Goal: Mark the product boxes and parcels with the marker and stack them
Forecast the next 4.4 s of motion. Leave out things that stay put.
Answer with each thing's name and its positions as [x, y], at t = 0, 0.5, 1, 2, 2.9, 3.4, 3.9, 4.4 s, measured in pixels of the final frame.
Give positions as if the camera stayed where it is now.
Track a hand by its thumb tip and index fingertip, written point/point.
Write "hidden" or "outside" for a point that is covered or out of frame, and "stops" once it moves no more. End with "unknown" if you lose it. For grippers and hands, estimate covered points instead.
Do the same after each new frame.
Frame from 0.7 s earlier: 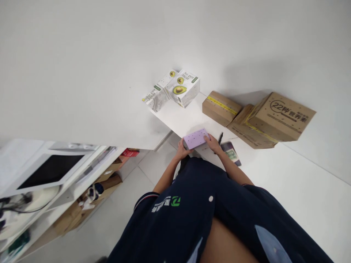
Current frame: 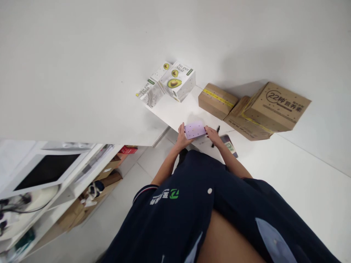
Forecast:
black marker: [217, 134] [217, 134] [217, 134] [217, 134] [215, 140] [212, 131] [204, 123] [205, 126]
left hand: [196, 139]/[184, 122] [192, 137]/[184, 124] [184, 137]/[181, 133] [195, 140]/[187, 128] [191, 138]/[182, 124] [191, 140]/[182, 126] stops
right hand: [205, 126]/[202, 129] [202, 130]/[200, 125] [201, 132]/[201, 136] [204, 138]/[200, 130] [213, 132]/[216, 126] [215, 125]/[213, 123] [197, 122]/[197, 123] [194, 124]/[193, 124]

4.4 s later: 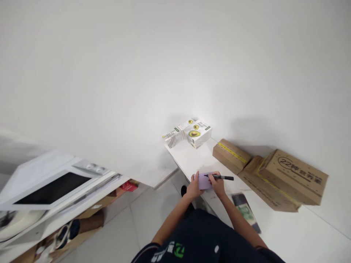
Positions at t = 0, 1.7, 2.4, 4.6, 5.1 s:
black marker: [220, 177] [229, 190] [226, 186] stops
smartphone with banknote in its case: [246, 213] [246, 213] [243, 210] [204, 189] [207, 187]
right hand: [209, 173]/[207, 172] [223, 192]/[224, 199] [235, 202]/[241, 197] [220, 185]/[205, 185] [220, 182]/[205, 183]

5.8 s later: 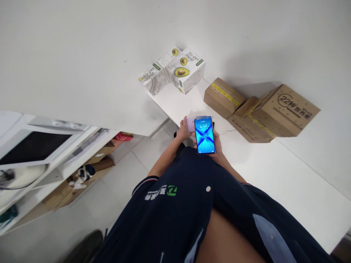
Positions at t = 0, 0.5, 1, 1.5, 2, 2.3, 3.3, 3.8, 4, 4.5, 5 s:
purple dotted box: [192, 123] [197, 124] [197, 124] [201, 103] [237, 91] stops
smartphone with banknote in its case: [205, 136] [226, 140] [226, 142] [226, 143] [226, 143] [226, 142] [225, 143] [221, 141] [221, 140] [220, 142] [221, 145]
left hand: [194, 132]/[186, 116] [194, 133]/[186, 116] [192, 134]/[187, 117] [196, 118]/[189, 97] [227, 99]/[230, 76] [225, 95]/[224, 77] [172, 167]/[170, 161] [177, 161]/[178, 160] unknown
right hand: [212, 129]/[198, 131] [224, 139]/[227, 136] [222, 146]/[231, 141] [221, 148]/[230, 141] [222, 148]/[229, 141] [222, 148]/[230, 141] [222, 150]/[231, 142] [220, 150]/[228, 140] [219, 150]/[228, 140] [220, 149]/[229, 141] [220, 149]/[227, 144]

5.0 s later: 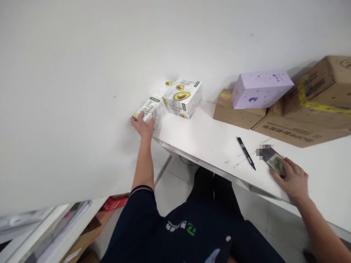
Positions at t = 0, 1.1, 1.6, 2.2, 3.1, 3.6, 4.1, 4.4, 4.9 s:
smartphone with banknote in its case: [275, 162] [292, 188] [263, 188] [278, 174] [284, 181] stops
slim white Super Meal avocado box: [150, 113] [212, 142] [210, 145] [208, 146] [220, 150] [217, 141] [213, 147] [213, 147] [209, 149]
left hand: [152, 120]/[141, 113] [207, 157]/[194, 138] [198, 148]/[194, 144] [198, 155]/[190, 146] [196, 151]/[196, 144] [205, 157]/[202, 147] [201, 157]/[195, 146] [202, 155]/[194, 145] [205, 155]/[199, 145]
right hand: [272, 168]/[275, 158] [289, 184]/[290, 176] [272, 184]/[249, 176] [267, 176]/[277, 170] [237, 165]/[240, 150] [228, 157]/[233, 146] [227, 161]/[230, 149] [227, 163]/[229, 151] [244, 154]/[249, 149]

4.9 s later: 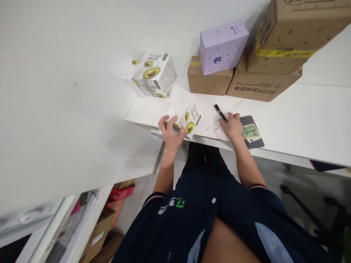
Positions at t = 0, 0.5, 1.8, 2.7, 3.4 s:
black marker: [222, 115] [224, 111] [214, 102] [239, 104] [226, 115]
smartphone with banknote in its case: [252, 132] [252, 132] [252, 132] [252, 132] [247, 127]
slim white Super Meal avocado box: [185, 119] [188, 117] [190, 112] [193, 110] [193, 110]
left hand: [182, 124]/[175, 117] [190, 126]/[183, 120] [188, 119]/[189, 113] [184, 118]/[188, 112] [184, 118]/[188, 112]
right hand: [220, 119]/[225, 114] [223, 117]/[225, 121] [193, 101]/[199, 107] [223, 104]/[226, 109] [238, 129]/[253, 122]

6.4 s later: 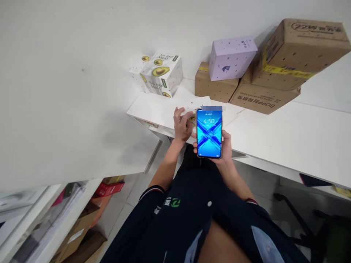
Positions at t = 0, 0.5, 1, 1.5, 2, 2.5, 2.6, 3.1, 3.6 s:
black marker: [211, 125] [211, 125] [211, 125] [205, 122] [202, 121] [212, 122] [210, 126] stops
smartphone with banknote in its case: [210, 133] [253, 135] stops
slim white Super Meal avocado box: [195, 107] [195, 113] [189, 111] [218, 120] [238, 101] stops
left hand: [192, 119]/[191, 113] [191, 119]/[187, 102] [185, 119]/[175, 104] [200, 124]/[195, 111] [205, 128]/[199, 128] [209, 135]/[206, 134] [206, 126]/[204, 127] [175, 91]/[163, 79] unknown
right hand: [221, 128]/[200, 130] [246, 137]/[257, 133] [239, 134]/[244, 131] [225, 127]/[226, 125] [244, 107]/[258, 100] [208, 126]/[211, 123] [208, 127]/[211, 124] stops

